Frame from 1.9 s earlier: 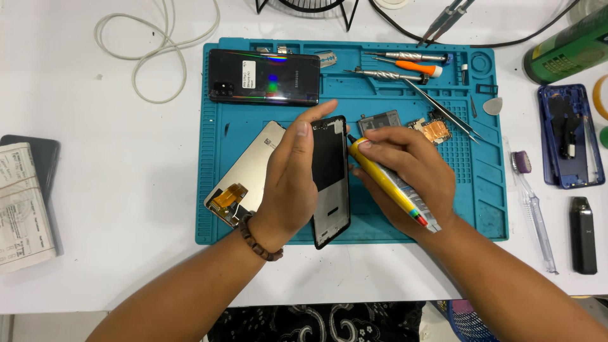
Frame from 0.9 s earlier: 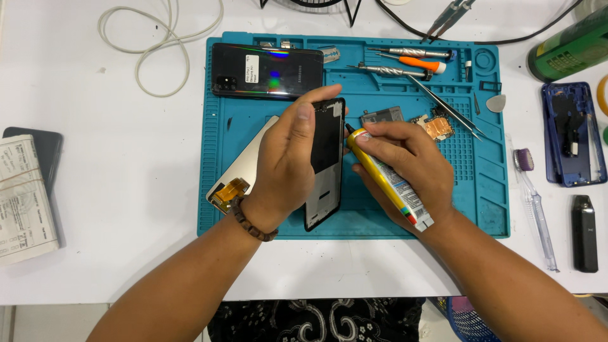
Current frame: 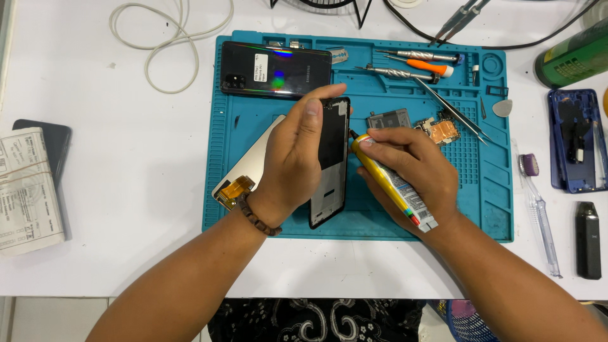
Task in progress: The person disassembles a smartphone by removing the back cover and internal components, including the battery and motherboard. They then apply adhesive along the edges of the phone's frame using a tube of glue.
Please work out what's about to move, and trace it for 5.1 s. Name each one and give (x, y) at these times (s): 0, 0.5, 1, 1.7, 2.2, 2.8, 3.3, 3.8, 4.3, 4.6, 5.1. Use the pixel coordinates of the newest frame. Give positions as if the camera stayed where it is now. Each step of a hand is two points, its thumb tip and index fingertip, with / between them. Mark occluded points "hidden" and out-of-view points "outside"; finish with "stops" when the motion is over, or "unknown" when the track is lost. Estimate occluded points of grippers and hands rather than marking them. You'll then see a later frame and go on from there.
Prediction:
yellow T-7000 glue tube: (394, 183) (395, 184) (395, 186) (396, 191) (396, 197) (393, 203) (390, 224) (388, 211) (386, 209) (386, 213) (382, 222)
right hand: (361, 166)/(365, 146) (360, 168)/(364, 146) (361, 172)/(364, 151) (362, 179)/(362, 160) (360, 186)/(360, 165) (360, 196)/(356, 166) (366, 201)/(363, 178) (364, 193)/(363, 171) (363, 192)/(360, 169) (364, 193)/(360, 173) (358, 202)/(354, 184)

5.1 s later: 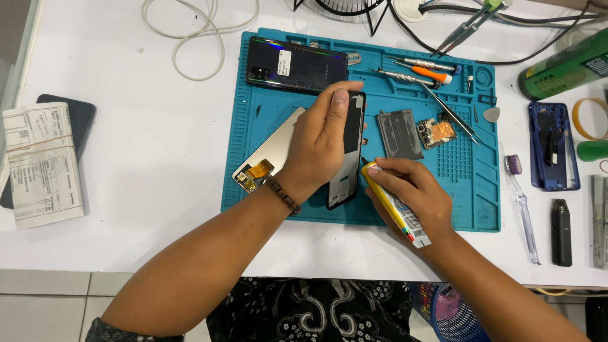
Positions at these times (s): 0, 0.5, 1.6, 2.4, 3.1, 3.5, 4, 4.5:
yellow T-7000 glue tube: (395, 203) (393, 211) (393, 226) (393, 238) (393, 238) (404, 229) stops
right hand: (372, 186)/(372, 169) (369, 191)/(368, 172) (370, 210)/(366, 192) (369, 226)/(368, 205) (365, 230)/(365, 208) (373, 215)/(375, 198) stops

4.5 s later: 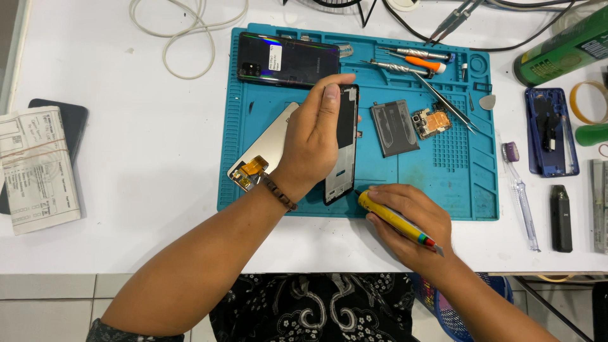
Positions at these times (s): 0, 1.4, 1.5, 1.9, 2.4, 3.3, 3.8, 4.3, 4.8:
black and silver phone frame: (342, 144) (334, 185) (334, 187) (334, 191) (334, 192) (336, 195) stops
yellow T-7000 glue tube: (399, 222) (435, 176) (431, 178) (422, 175) (418, 175) (419, 188) (423, 196) (425, 203) (430, 209)
left hand: (324, 94)/(352, 80) (340, 212)/(286, 149) (340, 215)/(286, 154) (345, 220)/(287, 151) (345, 220)/(289, 151) (349, 223)/(292, 156) stops
right hand: (367, 209)/(366, 193) (394, 184)/(400, 155) (393, 181)/(394, 156) (384, 176)/(389, 153) (380, 179)/(384, 154) (383, 185)/(387, 166) (386, 193)/(391, 174) (388, 201)/(393, 180) (392, 207)/(396, 185)

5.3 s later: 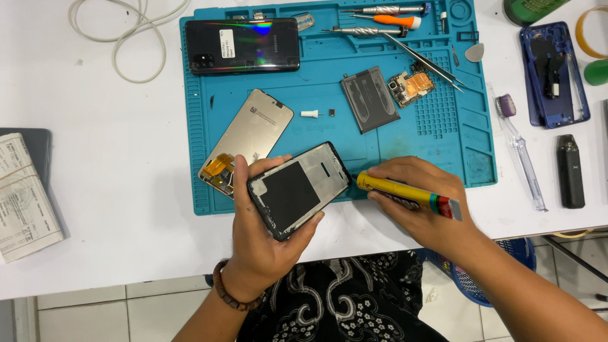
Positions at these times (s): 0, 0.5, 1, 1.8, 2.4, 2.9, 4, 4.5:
black and silver phone frame: (298, 190) (300, 189) (303, 193) (303, 187) (302, 203) (319, 217) (324, 206) (322, 206)
yellow T-7000 glue tube: (408, 194) (411, 196) (412, 189) (471, 182) (467, 186) (468, 186) (434, 179) (399, 163)
left hand: (317, 215)/(241, 157) (317, 215)/(240, 157) (321, 220)/(249, 164) (295, 229)/(254, 164) (285, 195)/(275, 158) (317, 227)/(312, 187) (316, 199)/(299, 152) (315, 193)/(298, 151)
right hand: (368, 196)/(368, 171) (370, 198)/(369, 174) (371, 197)/(371, 174) (425, 178)/(441, 154) (423, 187)/(432, 168) (419, 184)/(435, 163) (386, 181)/(394, 153) (357, 167)/(360, 142)

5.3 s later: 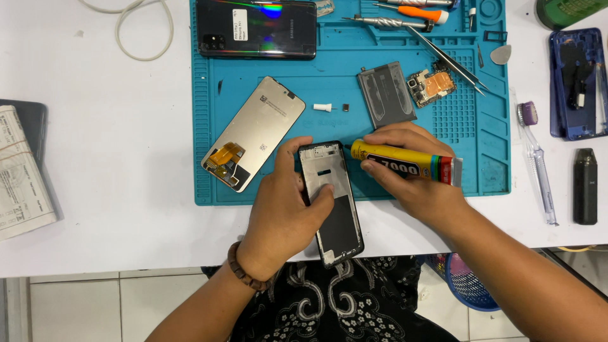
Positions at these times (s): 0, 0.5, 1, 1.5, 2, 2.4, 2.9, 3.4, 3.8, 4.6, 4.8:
yellow T-7000 glue tube: (404, 161) (405, 162) (405, 165) (407, 173) (405, 189) (404, 204) (406, 216) (406, 224) (408, 232) (414, 254) (415, 260)
right hand: (364, 159)/(367, 136) (366, 161)/(368, 139) (364, 162)/(365, 141) (365, 168)/(367, 148) (363, 177)/(366, 159) (366, 188)/(364, 175) (371, 197)/(370, 186) (372, 205)/(370, 193) (373, 212)/(370, 200) (376, 241)/(377, 221) (376, 245)/(377, 226)

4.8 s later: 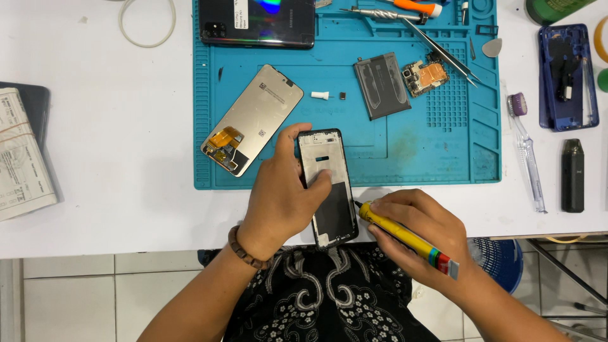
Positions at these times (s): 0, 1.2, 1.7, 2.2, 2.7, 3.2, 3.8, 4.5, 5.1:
black and silver phone frame: (328, 189) (326, 186) (325, 83) (318, 83) stops
yellow T-7000 glue tube: (408, 239) (423, 249) (417, 146) (410, 144) (406, 149) (403, 161) (404, 166) (408, 160) (409, 158)
left hand: (326, 173)/(313, 131) (328, 171)/(319, 126) (325, 67)/(313, 13) (320, 71)/(307, 15) stops
right hand: (371, 227)/(372, 208) (377, 240)/(384, 217) (372, 141)/(381, 118) (364, 139)/(373, 118) (362, 141)/(371, 124) (362, 152)/(369, 134) (362, 155)/(369, 141) stops

